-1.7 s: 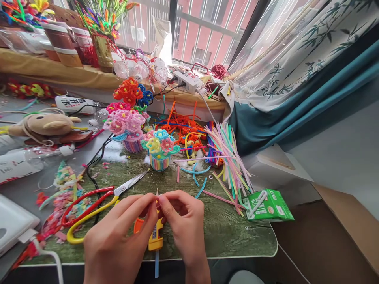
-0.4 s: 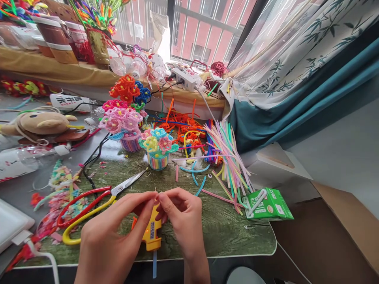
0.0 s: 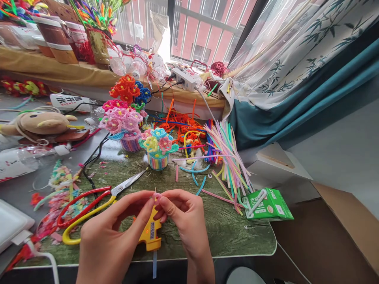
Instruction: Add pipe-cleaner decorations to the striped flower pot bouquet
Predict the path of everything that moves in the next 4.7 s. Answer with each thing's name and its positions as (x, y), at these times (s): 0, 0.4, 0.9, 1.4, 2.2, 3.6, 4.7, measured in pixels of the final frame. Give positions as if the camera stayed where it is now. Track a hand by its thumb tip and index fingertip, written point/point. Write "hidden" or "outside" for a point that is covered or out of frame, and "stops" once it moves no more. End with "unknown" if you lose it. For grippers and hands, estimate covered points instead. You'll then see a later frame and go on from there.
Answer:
small pink pipe-cleaner piece: (157, 196) (157, 198) (162, 198) (163, 200) (165, 201) (168, 197) (166, 191)
left hand: (160, 205)/(157, 200) (158, 204)/(158, 204) (161, 204)/(164, 205) (160, 201)/(164, 202) (160, 201)/(162, 201) (161, 198)/(165, 197) (166, 190)/(159, 194)
right hand: (157, 197)/(156, 200) (157, 197)/(158, 203) (159, 200)/(163, 206) (163, 200)/(161, 203) (166, 197)/(159, 203) (175, 193)/(164, 206) (168, 186)/(164, 192)

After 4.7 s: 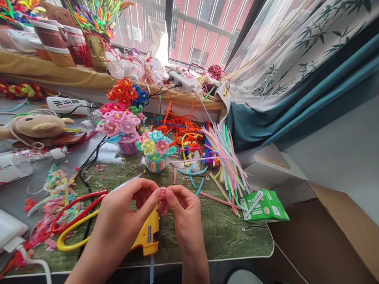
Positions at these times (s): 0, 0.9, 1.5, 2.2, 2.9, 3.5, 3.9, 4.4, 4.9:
small pink pipe-cleaner piece: (163, 194) (162, 194) (160, 193) (162, 193) (158, 158) (156, 153) (154, 156) stops
left hand: (163, 193)/(156, 197) (162, 197)/(161, 205) (160, 194)/(160, 203) (162, 191)/(156, 201) (158, 162)/(158, 159) (154, 156)/(155, 157) (154, 159)/(153, 161) stops
right hand: (164, 189)/(161, 195) (163, 193)/(160, 202) (165, 193)/(156, 208) (161, 196)/(160, 195) (159, 156)/(159, 166) (154, 148)/(156, 159) (152, 153)/(155, 162) (150, 157)/(155, 165) (148, 158)/(155, 162)

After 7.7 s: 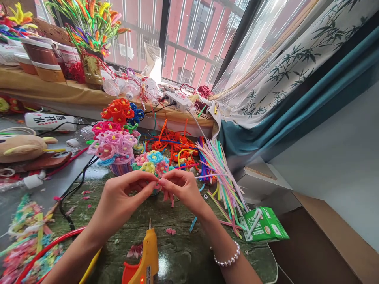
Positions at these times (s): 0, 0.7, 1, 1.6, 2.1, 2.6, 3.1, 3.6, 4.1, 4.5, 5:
left hand: (159, 185)/(158, 184) (162, 184)/(158, 187) (160, 182)/(158, 187) (160, 182)/(158, 186) (164, 190)/(161, 186) (162, 187)/(157, 190) (162, 187)/(154, 196) (164, 189)/(156, 195) (165, 189)/(158, 195) (168, 191)/(162, 195) (163, 189)/(158, 195)
right hand: (158, 182)/(160, 185) (160, 180)/(164, 185) (159, 182)/(164, 186) (161, 181)/(165, 187) (160, 186)/(164, 191) (157, 188)/(164, 189) (160, 186)/(160, 188) (160, 189)/(162, 189) (161, 188)/(162, 188) (161, 189)/(164, 190) (166, 187)/(164, 188)

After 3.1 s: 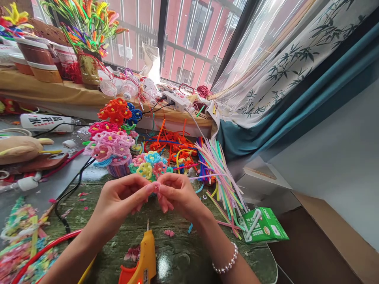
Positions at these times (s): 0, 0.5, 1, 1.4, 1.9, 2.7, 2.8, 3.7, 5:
left hand: (158, 189)/(151, 198) (160, 191)/(153, 196) (161, 191)/(155, 197) (164, 192)/(159, 197) (160, 190)/(154, 197) (157, 188)/(154, 185) (157, 188)/(155, 186) (154, 190)/(155, 189) (152, 186)/(150, 183)

